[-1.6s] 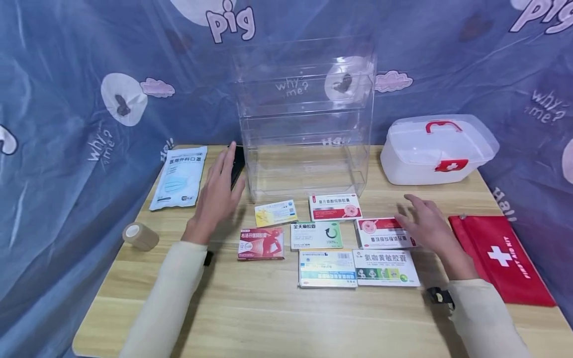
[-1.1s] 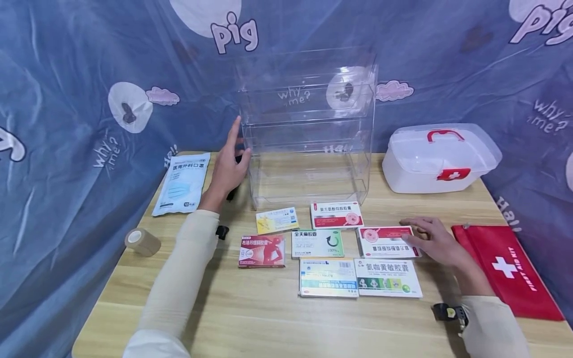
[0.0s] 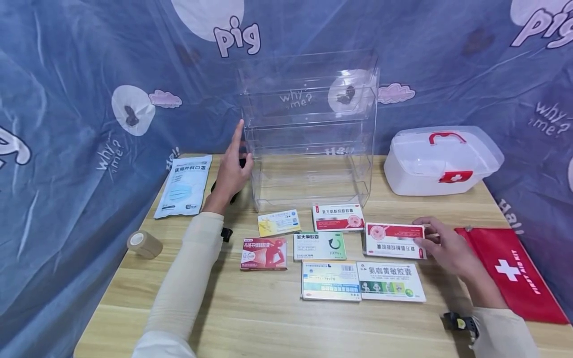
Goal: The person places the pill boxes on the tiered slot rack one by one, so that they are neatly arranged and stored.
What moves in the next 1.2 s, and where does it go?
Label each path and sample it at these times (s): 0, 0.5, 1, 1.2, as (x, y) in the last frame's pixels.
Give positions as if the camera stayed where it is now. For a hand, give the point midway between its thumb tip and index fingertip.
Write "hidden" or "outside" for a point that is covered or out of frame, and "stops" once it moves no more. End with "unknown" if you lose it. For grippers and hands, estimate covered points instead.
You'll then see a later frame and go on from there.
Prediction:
red and white pill box: (395, 241) (391, 182) (342, 84) (320, 56)
right hand: (422, 234) (430, 177) (380, 70) (361, 42)

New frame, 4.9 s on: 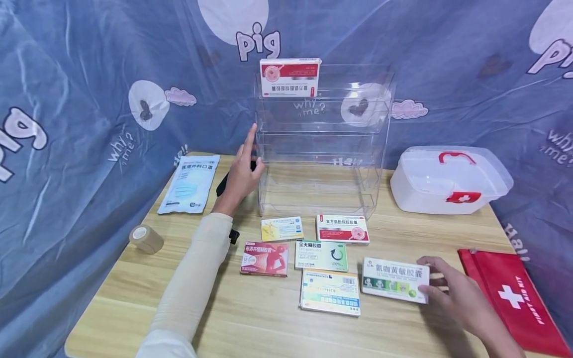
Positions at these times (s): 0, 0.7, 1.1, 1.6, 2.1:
white pill box with green picture strip: (396, 280) (401, 153) (384, 72) (365, 52) (355, 70)
right hand: (427, 278) (439, 153) (424, 63) (403, 34) (391, 52)

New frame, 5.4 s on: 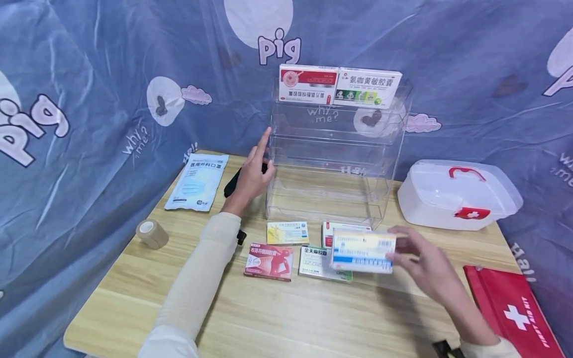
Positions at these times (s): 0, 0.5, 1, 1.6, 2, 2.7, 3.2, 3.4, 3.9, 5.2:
white pill box with blue and orange stripes: (364, 252) (371, 144) (345, 109) (318, 118) (302, 117) stops
red and white pill box: (340, 230) (340, 230) (340, 230) (340, 230) (340, 230) (340, 230) (340, 230) (347, 238) (360, 242) (386, 137)
right hand: (395, 246) (409, 140) (379, 99) (348, 110) (330, 107) (353, 126) (367, 207) (370, 233) (388, 244) (424, 133)

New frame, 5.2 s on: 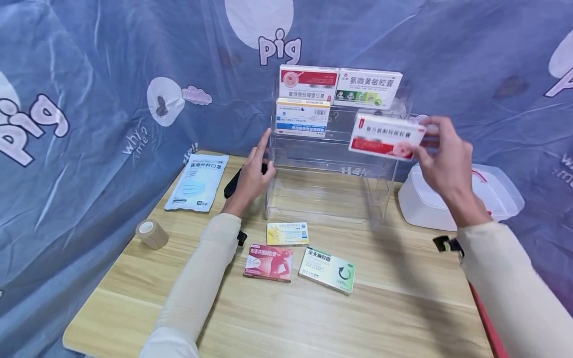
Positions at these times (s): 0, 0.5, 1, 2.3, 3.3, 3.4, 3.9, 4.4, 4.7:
red and white pill box: (387, 137) (375, 99) (368, 113) (358, 124) stops
white and green pill box with ring logo: (327, 270) (327, 270) (327, 270) (327, 270) (327, 273) (325, 274) (340, 236) (359, 157) (346, 152)
right hand: (425, 134) (415, 88) (406, 97) (379, 168) (352, 281) (351, 279) (371, 236) (391, 159) (378, 150)

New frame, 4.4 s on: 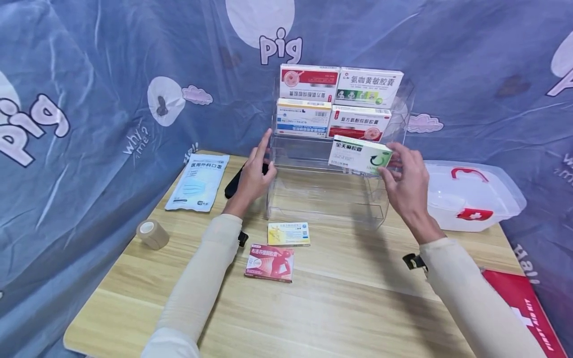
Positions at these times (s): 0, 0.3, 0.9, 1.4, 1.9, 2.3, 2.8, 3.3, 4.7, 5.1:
white and green pill box with ring logo: (360, 156) (347, 151) (317, 152) (298, 151) stops
red-pink pill box: (269, 263) (269, 263) (269, 263) (269, 263) (269, 263) (267, 264) (284, 259) (343, 193) hidden (347, 154)
right hand: (391, 158) (379, 149) (347, 147) (326, 148) (299, 219) (288, 269) (310, 265) (369, 197) unknown

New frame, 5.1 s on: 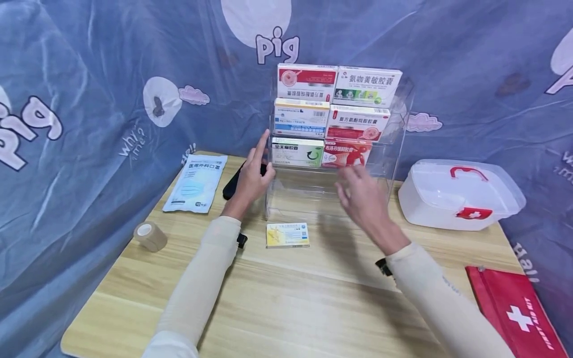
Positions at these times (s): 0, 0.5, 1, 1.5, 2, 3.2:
small yellow and white pill box: (287, 235) (289, 235) (334, 247) (346, 219) (342, 177) (290, 182)
right hand: (345, 181) (314, 242) (352, 249) (372, 216) (370, 171) (313, 181)

